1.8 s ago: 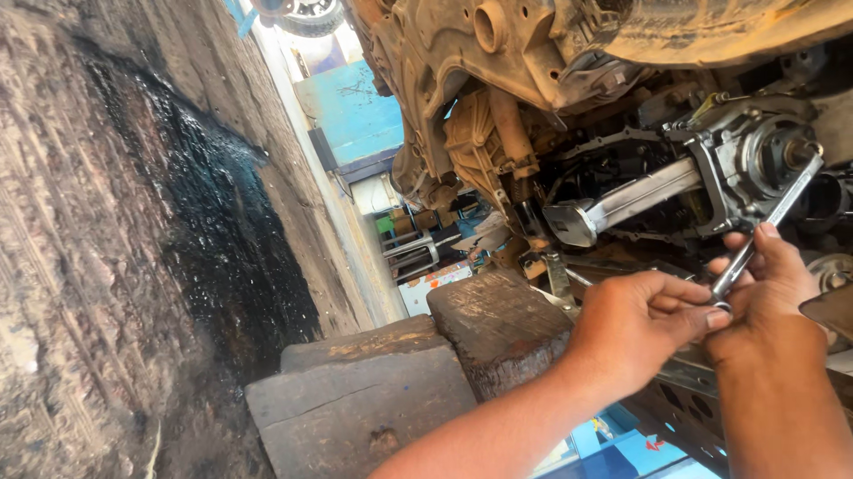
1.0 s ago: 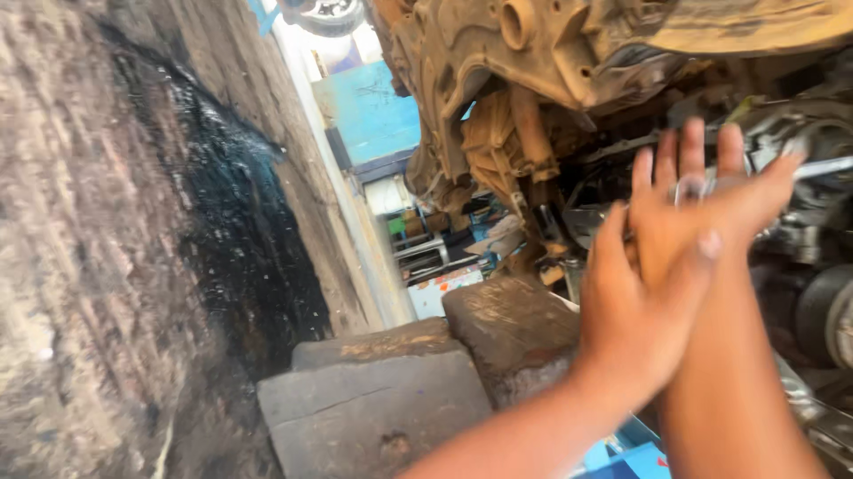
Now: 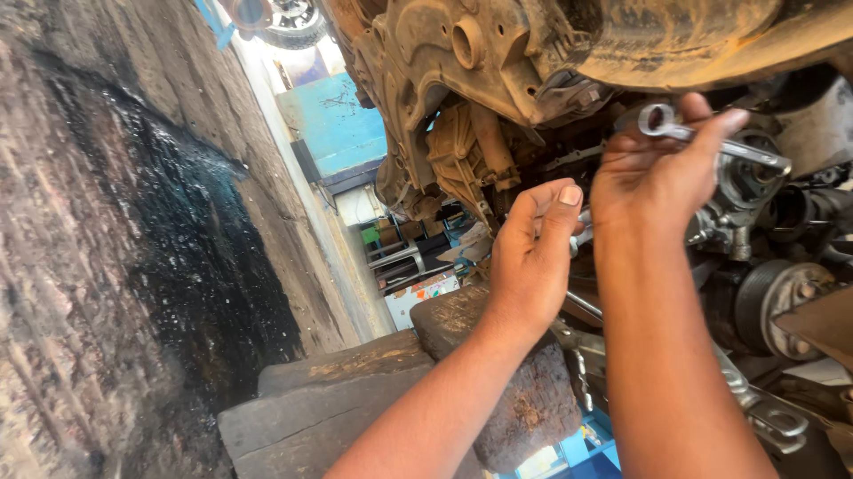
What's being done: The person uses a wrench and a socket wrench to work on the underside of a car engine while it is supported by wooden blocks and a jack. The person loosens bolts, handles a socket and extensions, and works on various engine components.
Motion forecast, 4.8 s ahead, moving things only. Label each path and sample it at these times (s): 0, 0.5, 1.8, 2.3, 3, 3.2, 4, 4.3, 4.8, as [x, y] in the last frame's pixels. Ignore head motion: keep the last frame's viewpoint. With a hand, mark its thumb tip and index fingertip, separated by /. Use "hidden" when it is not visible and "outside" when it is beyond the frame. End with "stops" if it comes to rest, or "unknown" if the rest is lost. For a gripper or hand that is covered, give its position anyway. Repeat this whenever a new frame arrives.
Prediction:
silver double-ended ring wrench: [717, 142] [719, 221] [705, 141] [696, 145] [729, 225] [744, 235] [709, 169] [702, 105] [690, 150]
left hand: [565, 197]/[571, 190] [604, 231]/[608, 234] [628, 153]/[590, 123] [590, 174]/[574, 168] [610, 232]/[604, 248] [611, 235]/[608, 255] [629, 225]/[586, 188] [545, 153]/[546, 141] [435, 119]/[466, 132]
right hand: [761, 115]/[698, 101] [738, 214]/[670, 201] [711, 66]/[641, 64] [722, 123]/[655, 110] [750, 222]/[697, 221] [761, 230]/[701, 237] [742, 140]/[680, 122] [743, 50]/[670, 24] [705, 128]/[698, 143]

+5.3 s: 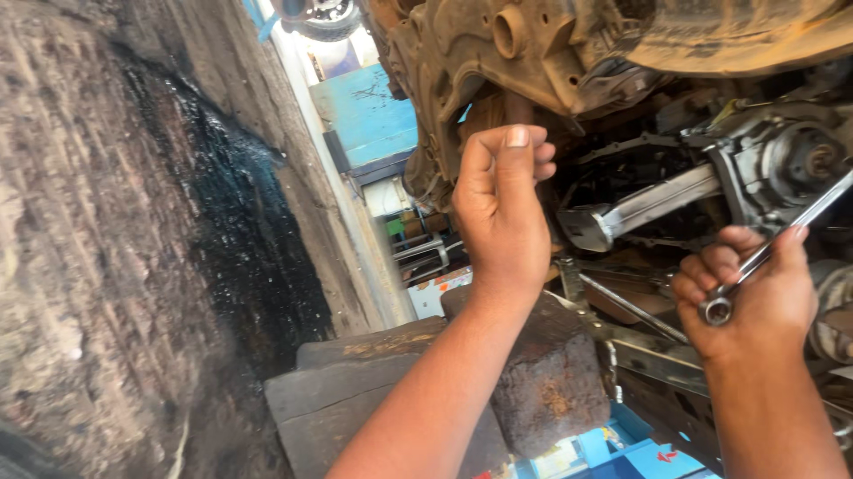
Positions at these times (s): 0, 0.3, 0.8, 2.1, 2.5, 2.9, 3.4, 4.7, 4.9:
silver double-ended ring wrench: [789, 234] [785, 238] [770, 281] [780, 223] [781, 224] [769, 122] [755, 136] [794, 235] [788, 236]
left hand: [515, 136]/[533, 142] [529, 146]/[548, 155] [430, 115]/[460, 116] [652, 237]/[645, 245] [771, 308]/[673, 264] [739, 159]/[626, 132] [649, 188]/[623, 164] [665, 236]/[647, 238] [689, 251]/[669, 250]
right hand: [811, 230]/[739, 244] [801, 233]/[729, 239] [789, 269]/[764, 256] [793, 227]/[734, 226] [834, 214]/[732, 204] [809, 105]/[730, 83] [782, 114]/[710, 77] [808, 217]/[741, 235] [807, 221]/[735, 247]

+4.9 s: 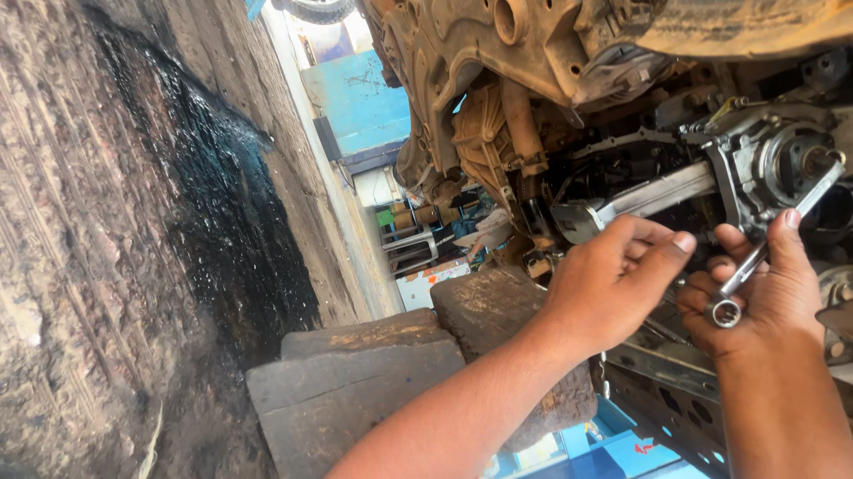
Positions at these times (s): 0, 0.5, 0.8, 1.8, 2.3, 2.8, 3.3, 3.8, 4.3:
silver double-ended ring wrench: [784, 232] [783, 224] [773, 227] [763, 111] [762, 109] [769, 212] [782, 234] [784, 225] [785, 233]
left hand: [684, 245]/[664, 244] [753, 319]/[719, 297] [758, 329]/[685, 275] [683, 185]/[612, 128] [646, 192]/[636, 177] [665, 227]/[652, 225] [676, 245]/[664, 251] [696, 269]/[679, 268] [716, 306]/[655, 274]
right hand: [803, 216]/[730, 241] [790, 223]/[741, 240] [778, 233]/[727, 239] [801, 55]/[732, 29] [785, 76]/[739, 57] [775, 208]/[730, 195] [791, 238]/[731, 219] [795, 230]/[730, 220] [789, 230]/[716, 229]

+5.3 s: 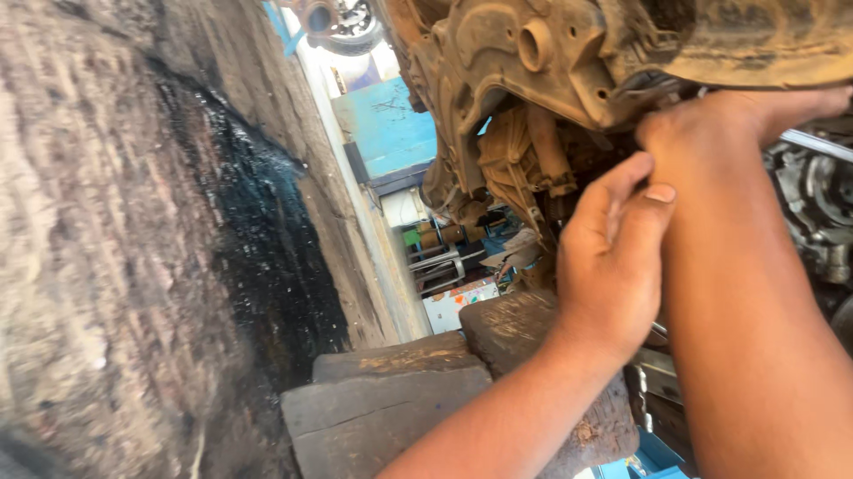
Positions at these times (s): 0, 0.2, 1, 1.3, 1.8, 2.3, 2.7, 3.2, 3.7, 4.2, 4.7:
silver double-ended ring wrench: [789, 136] [794, 127] [826, 238] [839, 254] [792, 241] [801, 248] [799, 250] [783, 232] [785, 221] [767, 131] [767, 177]
left hand: [664, 193]/[654, 161] [650, 198]/[652, 179] [718, 288]/[703, 273] [754, 328]/[733, 318] [767, 341]/[740, 339] [751, 334]/[728, 324] [752, 330]/[730, 326] [739, 315]/[698, 296] [744, 278]/[689, 248] [672, 83]/[663, 135] [673, 183]/[672, 219]
right hand: [845, 104]/[770, 37] [852, 95]/[774, 44] [833, 234]/[772, 217] [842, 253]/[777, 238] [798, 244]/[738, 236] [807, 248]/[739, 235] [805, 245]/[736, 234] [787, 243]/[718, 242] [783, 220]/[733, 215] [843, 104]/[764, 95] [808, 173]/[719, 142]

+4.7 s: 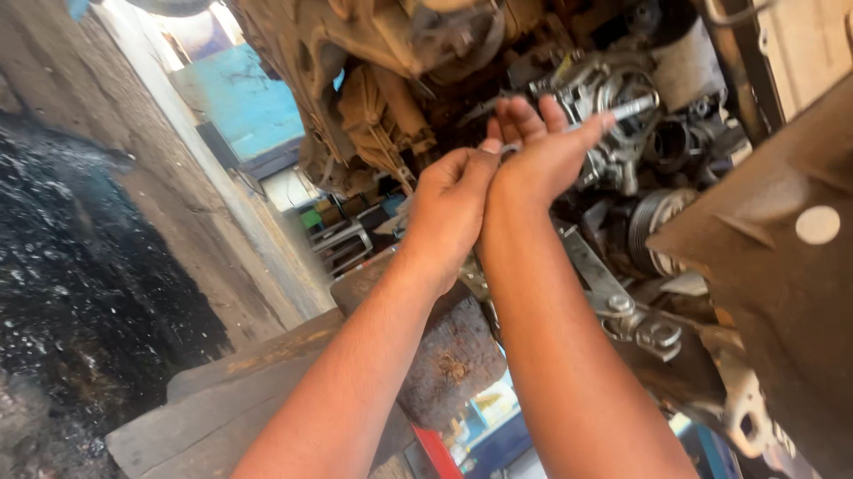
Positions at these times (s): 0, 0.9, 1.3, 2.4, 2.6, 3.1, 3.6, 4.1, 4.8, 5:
silver double-ended ring wrench: [584, 126] [623, 182] [617, 181] [579, 94] [583, 85] [590, 115] [596, 130] [635, 186] [621, 178] [612, 165]
left hand: [493, 144]/[504, 178] [586, 280]/[572, 284] [575, 272]/[560, 278] [512, 78]/[485, 117] [508, 54]/[505, 78] [508, 109]/[488, 171] [520, 176]/[507, 174] [594, 272]/[558, 313] [590, 262]/[545, 274] [587, 241]/[557, 225]
right hand: [610, 119]/[545, 98] [622, 187]/[572, 195] [616, 181]/[561, 187] [628, 46]/[604, 53] [618, 31]/[586, 39] [615, 82]/[542, 78] [617, 128]/[568, 115] [643, 180]/[580, 189] [622, 171]/[564, 176] [613, 158]/[561, 161]

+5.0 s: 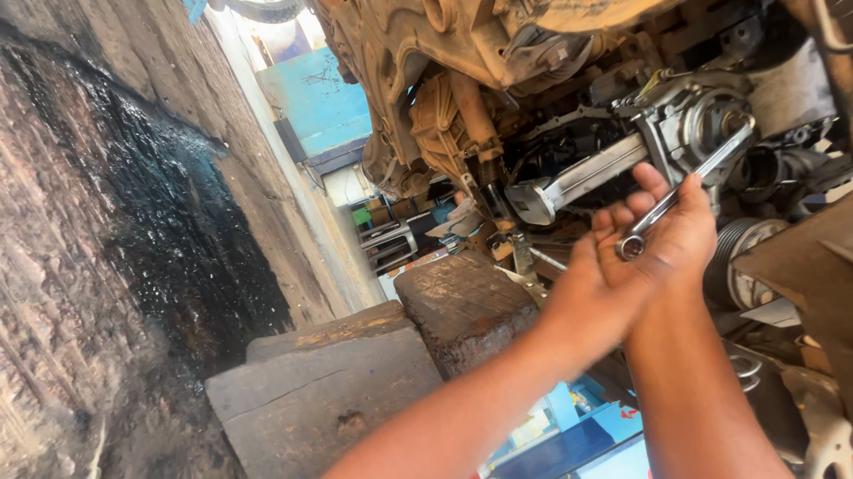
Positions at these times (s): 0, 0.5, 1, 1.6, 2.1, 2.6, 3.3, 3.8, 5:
silver double-ended ring wrench: [692, 182] [672, 134] [674, 101] [703, 95] [701, 192] [719, 203] [706, 202] [684, 114] [672, 103]
left hand: [670, 251]/[630, 235] [675, 164]/[690, 123] [658, 58]/[630, 67] [578, 136]/[577, 144] [636, 220]/[630, 219] [690, 292]/[656, 293] [721, 299]/[655, 269] [630, 123]/[607, 114] [524, 97]/[519, 116]
right hand: [694, 176]/[637, 173] [693, 87]/[650, 74] [683, 55]/[649, 33] [712, 76]/[676, 73] [711, 186]/[668, 182] [722, 196]/[678, 204] [711, 192]/[665, 203] [712, 68]/[646, 61] [690, 82]/[644, 83]

